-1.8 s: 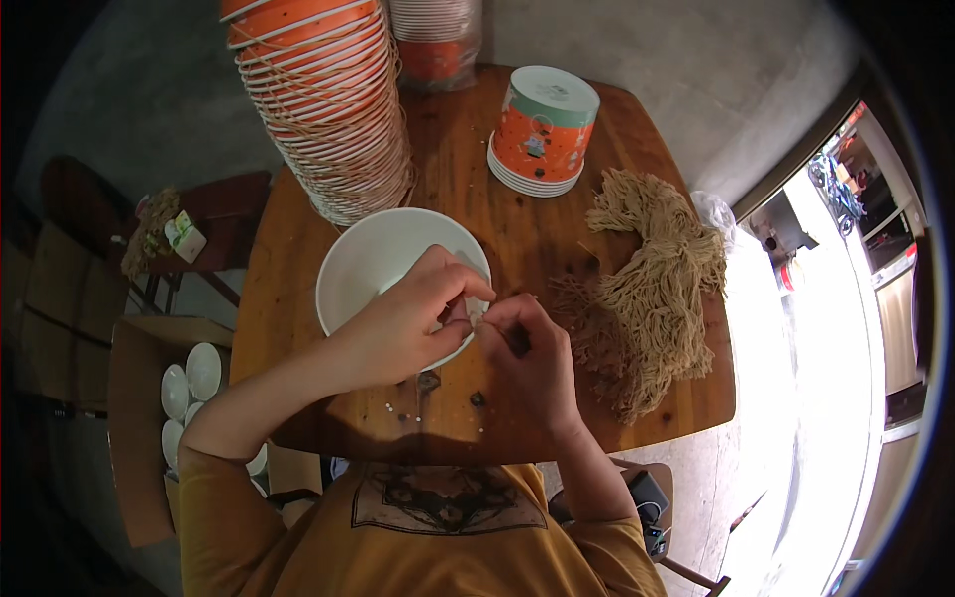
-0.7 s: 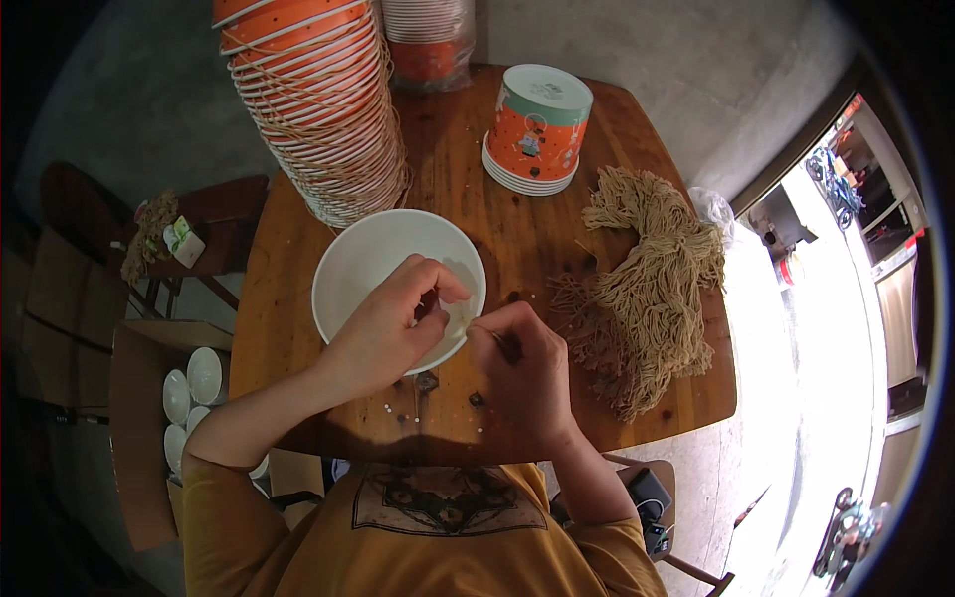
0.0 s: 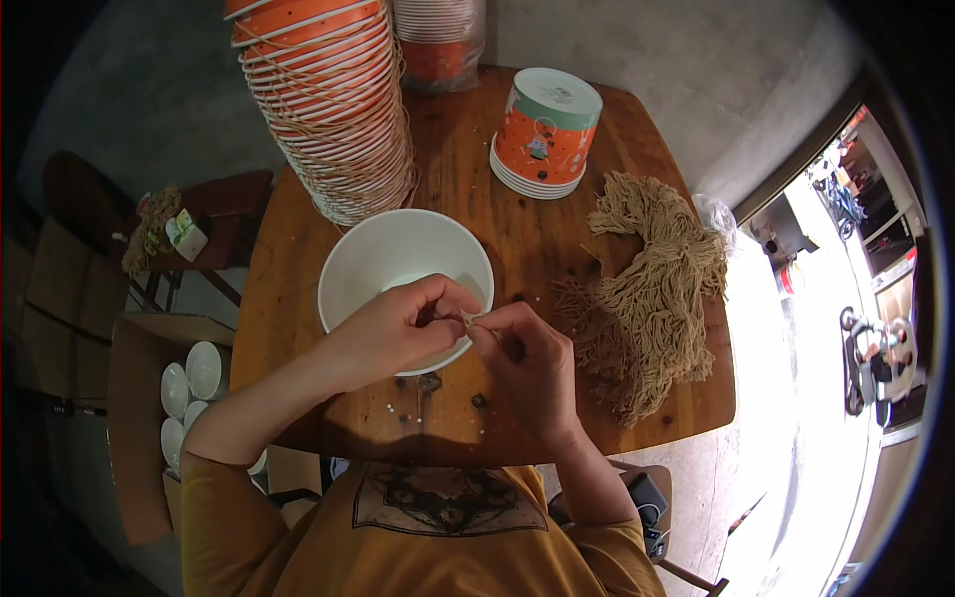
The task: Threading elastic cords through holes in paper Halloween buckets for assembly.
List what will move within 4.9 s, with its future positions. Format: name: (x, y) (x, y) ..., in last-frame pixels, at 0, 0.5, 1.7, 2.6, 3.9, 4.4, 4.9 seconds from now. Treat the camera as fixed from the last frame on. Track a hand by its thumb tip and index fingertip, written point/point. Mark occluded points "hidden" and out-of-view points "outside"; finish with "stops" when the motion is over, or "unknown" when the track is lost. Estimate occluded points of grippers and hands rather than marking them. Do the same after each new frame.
left hand: (455, 333)/(469, 314) (456, 317)/(452, 315) (462, 321)/(464, 282) (470, 319)/(472, 267) (471, 329)/(484, 279) (468, 327)/(474, 300) (460, 320)/(463, 300)
right hand: (476, 332)/(486, 329) (472, 335)/(485, 330) (482, 327)/(497, 325) (497, 348)/(491, 318) (483, 327)/(493, 322) (486, 319)/(486, 316) (478, 325)/(494, 314)

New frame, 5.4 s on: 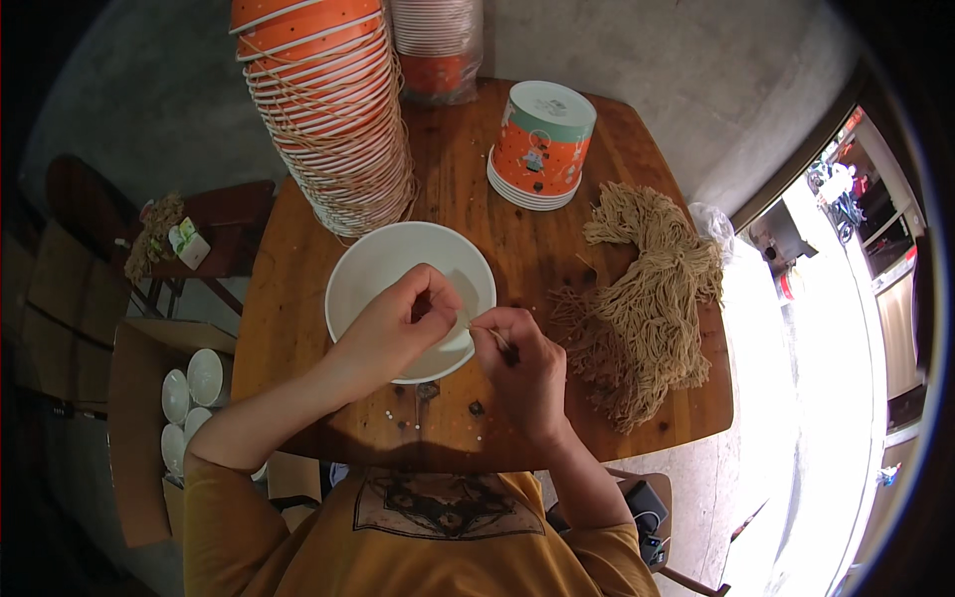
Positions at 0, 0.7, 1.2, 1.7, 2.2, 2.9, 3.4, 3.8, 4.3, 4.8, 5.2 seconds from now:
left hand: (457, 322)/(453, 318) (452, 334)/(449, 330) (461, 321)/(470, 327) (453, 319)/(463, 322) (459, 316)/(468, 318) (461, 316)/(469, 319) (465, 319)/(471, 325) (469, 323)/(478, 328) (465, 324)/(474, 329) (468, 327)/(476, 334) (472, 328)/(474, 336)
right hand: (475, 335)/(490, 325) (479, 336)/(491, 327) (476, 338)/(490, 330) (467, 337)/(474, 322) (486, 328)/(491, 322) (486, 329)/(492, 318) (497, 329)/(490, 322) (496, 329)/(491, 321) (481, 335)/(497, 322) (489, 339)/(495, 332) (496, 337)/(499, 329)

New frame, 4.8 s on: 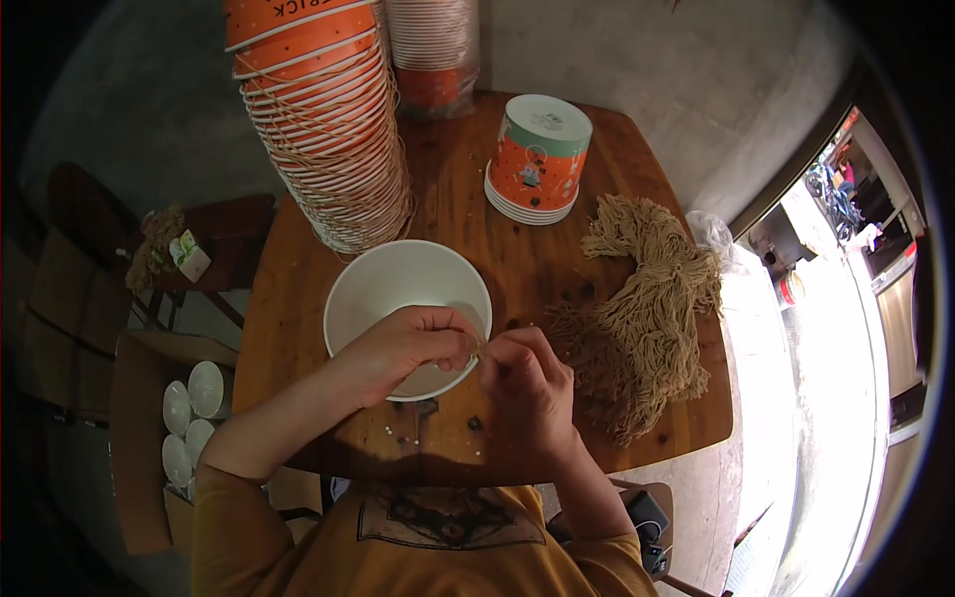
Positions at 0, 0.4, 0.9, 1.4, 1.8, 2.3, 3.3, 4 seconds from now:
left hand: (466, 346)/(474, 352) (469, 346)/(472, 355) (469, 346)/(474, 355) (471, 346)/(478, 353) (480, 358)/(483, 353) (467, 354)/(463, 350) (477, 364)/(470, 359) (478, 363)/(469, 356)
right hand: (487, 357)/(492, 350) (494, 354)/(495, 347) (486, 362)/(498, 353) (483, 364)/(498, 352) (494, 352)/(505, 343) (506, 352)/(506, 347) (514, 351)/(508, 355) (498, 368)/(507, 354)

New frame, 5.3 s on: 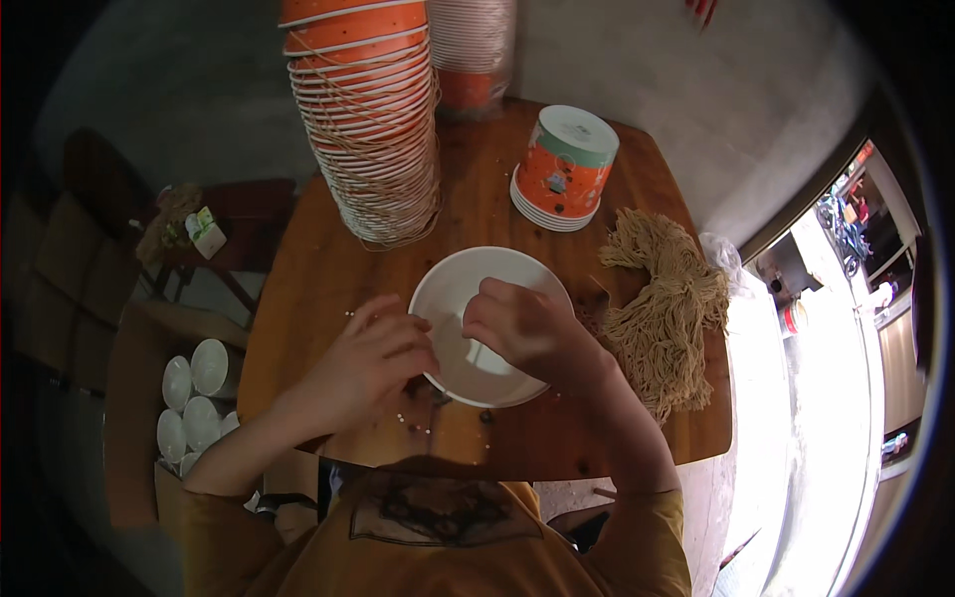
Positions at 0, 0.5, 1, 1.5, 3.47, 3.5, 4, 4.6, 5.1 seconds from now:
orange paper Halloween bucket with white inside: (489, 327) (485, 316) (487, 313) (484, 323) (457, 300) (456, 298) (438, 293) (454, 302) (456, 303)
tan elastic cord: (460, 322) (453, 319) (456, 305) (480, 295) (508, 253) (506, 248) (465, 223) (497, 232) (503, 233)
left hand: (412, 382)/(426, 366) (449, 344)/(440, 329) (431, 365)/(428, 353) (391, 350)/(406, 344) (457, 339)/(464, 313) (451, 337)/(459, 312) (428, 336)/(443, 304) (452, 361)/(469, 327) (458, 361)/(475, 324)
right hand: (478, 337)/(483, 331) (461, 321)/(468, 312) (478, 301)/(485, 294) (513, 273)/(513, 273) (538, 333)/(530, 332) (527, 334)/(521, 330) (497, 337)/(493, 332) (494, 353)/(505, 344) (494, 340)/(524, 333)

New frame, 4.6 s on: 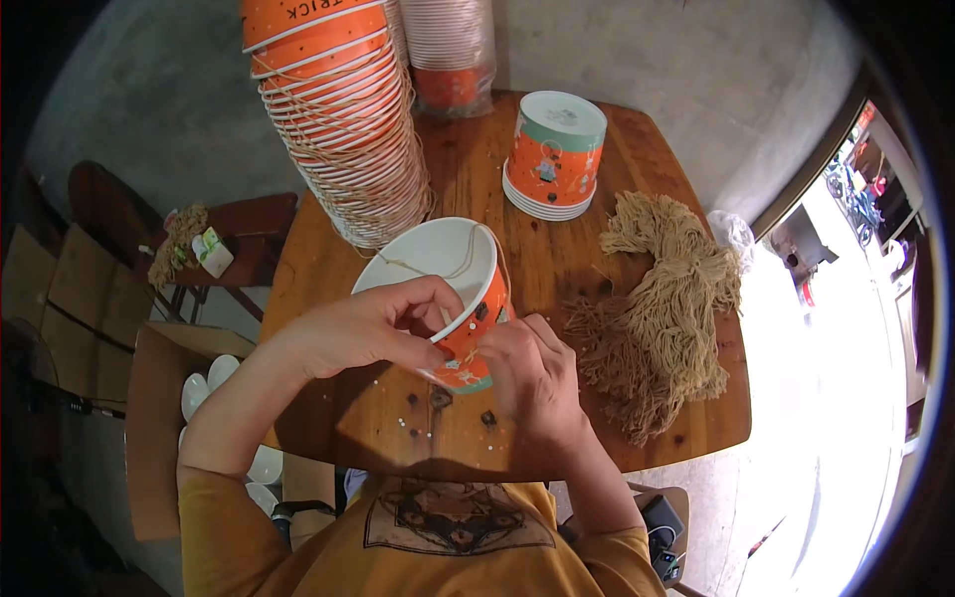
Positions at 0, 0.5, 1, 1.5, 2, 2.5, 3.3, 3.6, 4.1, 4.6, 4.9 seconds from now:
tan elastic cord: (480, 227) (486, 227) (484, 225) (484, 228) (482, 223) (500, 231) (483, 216) (481, 220) (485, 226) (469, 242) (503, 264)
left hand: (440, 363)/(457, 327) (446, 363)/(463, 324) (448, 363)/(461, 325) (455, 368)/(470, 323) (466, 360)/(490, 293) (470, 340)/(479, 322) (460, 327)/(463, 300) (464, 335)/(470, 291) (465, 345)/(477, 308) (483, 341)/(478, 339) (474, 337)/(466, 330)
right hand: (487, 352)/(495, 343) (485, 339)/(513, 330) (487, 342)/(511, 335) (482, 341)/(500, 334) (485, 347)/(504, 340) (493, 326)/(487, 332) (488, 327)/(507, 322) (484, 330)/(504, 324) (489, 334)/(504, 330) (494, 351)/(507, 344) (520, 343)/(535, 332)

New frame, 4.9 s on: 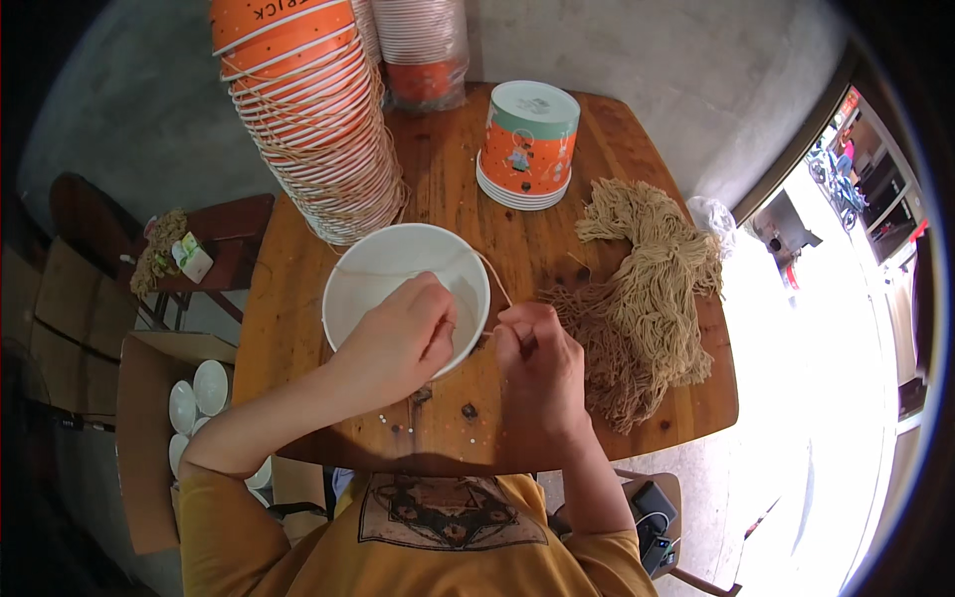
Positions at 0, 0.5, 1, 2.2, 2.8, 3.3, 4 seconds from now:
tan elastic cord: (475, 255) (459, 277) (486, 325) (486, 336) (483, 330) (482, 333) (475, 336)
left hand: (448, 331)/(439, 323) (453, 340)/(467, 316) (477, 334)/(480, 335) (483, 329)/(491, 327) (476, 347)/(482, 322) (479, 353)/(487, 318) (472, 345)/(472, 333)
right hand: (495, 335)/(509, 323) (465, 339)/(467, 336) (510, 331)/(503, 318) (489, 367)/(490, 360) (503, 344)/(509, 328) (497, 345)/(503, 328) (488, 345)/(498, 341)

